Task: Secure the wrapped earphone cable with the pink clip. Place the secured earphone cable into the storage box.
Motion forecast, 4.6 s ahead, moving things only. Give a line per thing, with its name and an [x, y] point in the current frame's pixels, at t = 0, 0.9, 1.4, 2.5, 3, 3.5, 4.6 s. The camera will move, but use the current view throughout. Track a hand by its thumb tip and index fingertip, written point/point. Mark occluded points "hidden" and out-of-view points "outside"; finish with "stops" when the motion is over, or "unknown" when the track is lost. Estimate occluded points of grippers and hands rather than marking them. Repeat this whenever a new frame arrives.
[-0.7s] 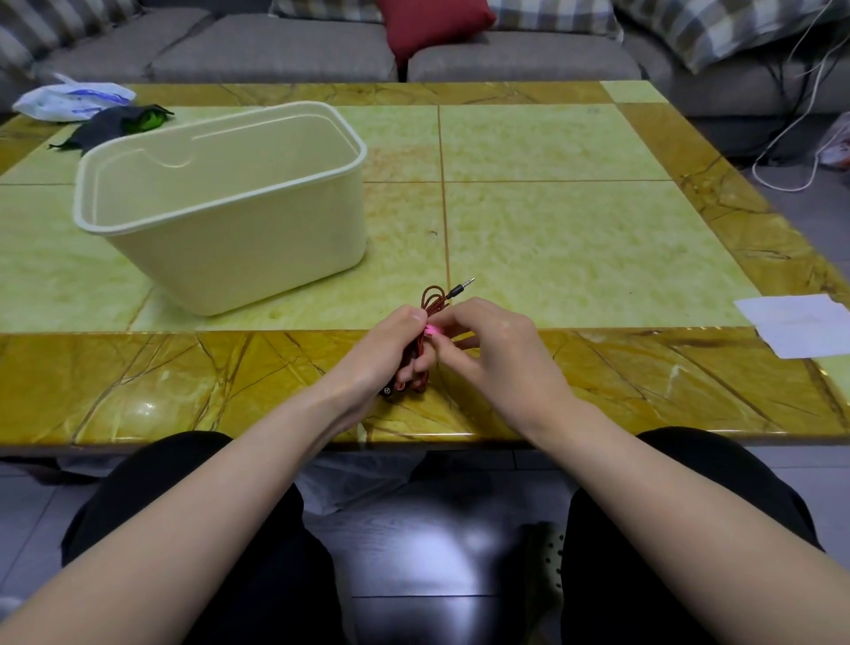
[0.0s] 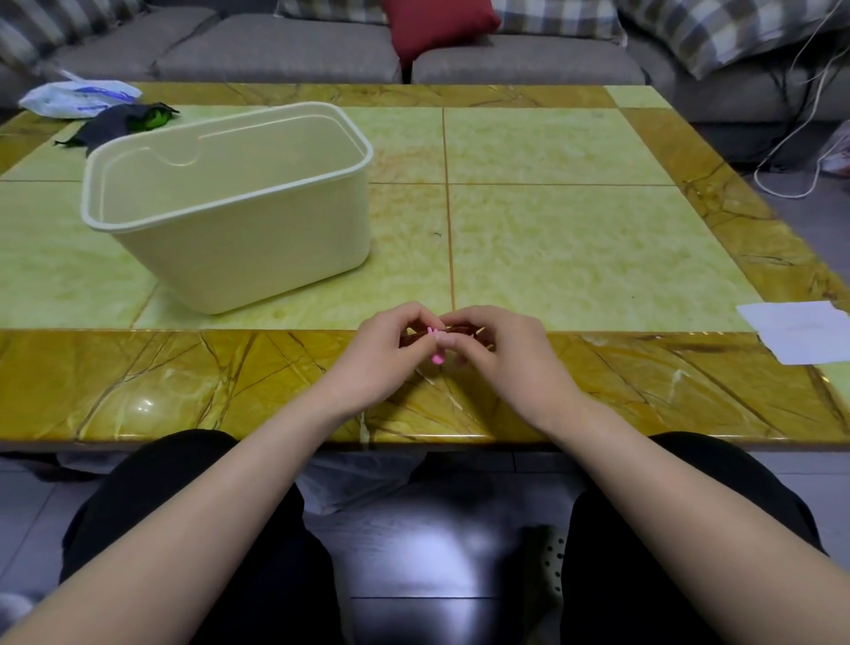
coiled red earphones with pink clip: [434, 342] [435, 342] [433, 349] [445, 355] [482, 352] [479, 195] [321, 200]
cream plastic storage box: [232, 206] [232, 206] [232, 206] [232, 206] [232, 206] [232, 206] [268, 221]
left hand: [448, 331]/[452, 335] [450, 344]/[455, 338] [449, 347]/[436, 347] [462, 364]/[459, 352] [434, 365]/[427, 332] [343, 219]/[353, 199] [267, 203]/[300, 192]
right hand: [433, 334]/[429, 325] [437, 346]/[429, 331] [457, 340]/[436, 339] [455, 350]/[445, 354] [493, 351]/[496, 360] [492, 181]/[497, 212] [328, 112]/[321, 117]

